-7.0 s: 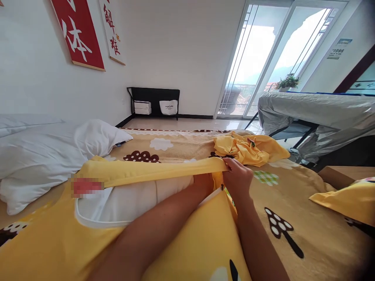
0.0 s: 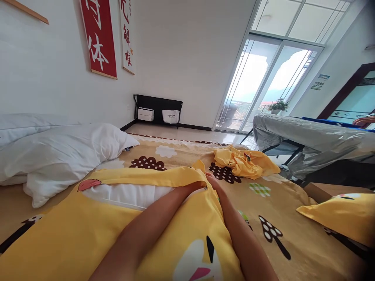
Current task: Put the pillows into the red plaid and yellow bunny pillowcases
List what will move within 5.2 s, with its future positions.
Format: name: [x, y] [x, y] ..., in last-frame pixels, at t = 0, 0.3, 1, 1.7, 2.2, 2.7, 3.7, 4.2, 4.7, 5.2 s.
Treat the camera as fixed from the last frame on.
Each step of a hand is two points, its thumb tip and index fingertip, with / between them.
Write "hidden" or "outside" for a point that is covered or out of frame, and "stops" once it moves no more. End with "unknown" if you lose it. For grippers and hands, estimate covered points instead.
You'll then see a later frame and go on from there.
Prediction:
yellow bunny pillowcase: [126, 222] [145, 235] [147, 233] [161, 241] [155, 243] [154, 241] [166, 242] [165, 241] [166, 243] [160, 239]
white pillow: [132, 197] [127, 195] [148, 210] [161, 222] [156, 223] [161, 225] [165, 224] [164, 223] [165, 225] [161, 217]
right hand: [200, 169]/[199, 173] [207, 169]/[206, 172] [214, 162]/[212, 162] [227, 163]/[220, 164] [216, 172]/[211, 168] [214, 171]/[209, 170] [219, 178]/[215, 176] [213, 184]/[211, 177] [210, 177]/[209, 180] [219, 172]/[217, 178]

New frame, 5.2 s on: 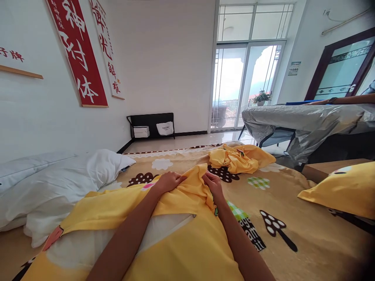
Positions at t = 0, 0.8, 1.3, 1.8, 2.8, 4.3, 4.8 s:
yellow bunny pillowcase: [152, 254] [149, 256] [150, 262] [156, 271] [150, 226] [144, 232] [143, 238]
white pillow: [152, 231] [153, 229] [154, 233] [149, 245] [133, 265] [127, 272] outside
left hand: [187, 176]/[183, 184] [193, 168]/[192, 168] [198, 170]/[191, 175] [195, 152]/[196, 156] [199, 151]/[191, 149] [185, 154]/[183, 159] [195, 150]/[189, 152]
right hand: [200, 174]/[201, 181] [197, 172]/[194, 174] [199, 176]/[198, 181] [210, 174]/[207, 181] [196, 154]/[195, 159] [195, 151]/[195, 156] [196, 153]/[199, 148]

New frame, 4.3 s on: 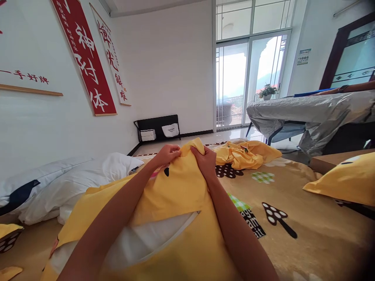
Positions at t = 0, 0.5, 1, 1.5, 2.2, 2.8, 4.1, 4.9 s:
yellow bunny pillowcase: [152, 212] [152, 216] [153, 214] [152, 207] [150, 206] [145, 208] [136, 202] [132, 223]
white pillow: [141, 238] [140, 244] [142, 241] [139, 235] [131, 242] [125, 244] [123, 247] [135, 259]
left hand: [184, 151]/[182, 155] [191, 146]/[187, 149] [195, 149]/[191, 142] [189, 140]/[180, 146] [178, 131]/[173, 134] [170, 126]/[166, 129] [160, 117]/[155, 124] [183, 126]/[177, 129]
right hand: [191, 147]/[193, 152] [192, 149]/[196, 144] [194, 167]/[194, 166] [198, 180]/[196, 178] [228, 186]/[218, 188] [225, 204]/[221, 204] [215, 204]/[212, 205] [196, 194]/[195, 170]

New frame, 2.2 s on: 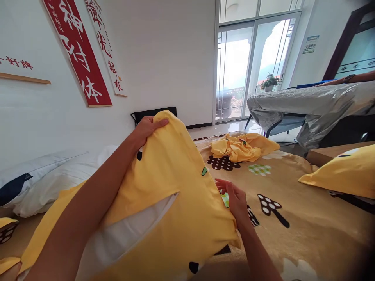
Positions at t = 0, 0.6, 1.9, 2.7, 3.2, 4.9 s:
yellow bunny pillowcase: [144, 199] [138, 201] [129, 196] [123, 217] [111, 213] [102, 224]
white pillow: [123, 236] [117, 238] [116, 240] [127, 253] [118, 236] [124, 240]
left hand: [173, 120]/[167, 124] [164, 116]/[160, 119] [153, 105]/[147, 113] [178, 115]/[172, 119] [174, 142]/[173, 133] [208, 213]/[212, 211]
right hand: [224, 178]/[214, 180] [221, 196]/[216, 196] [211, 196]/[207, 196] [191, 187]/[190, 163] [200, 184]/[195, 178] [219, 210]/[220, 216]

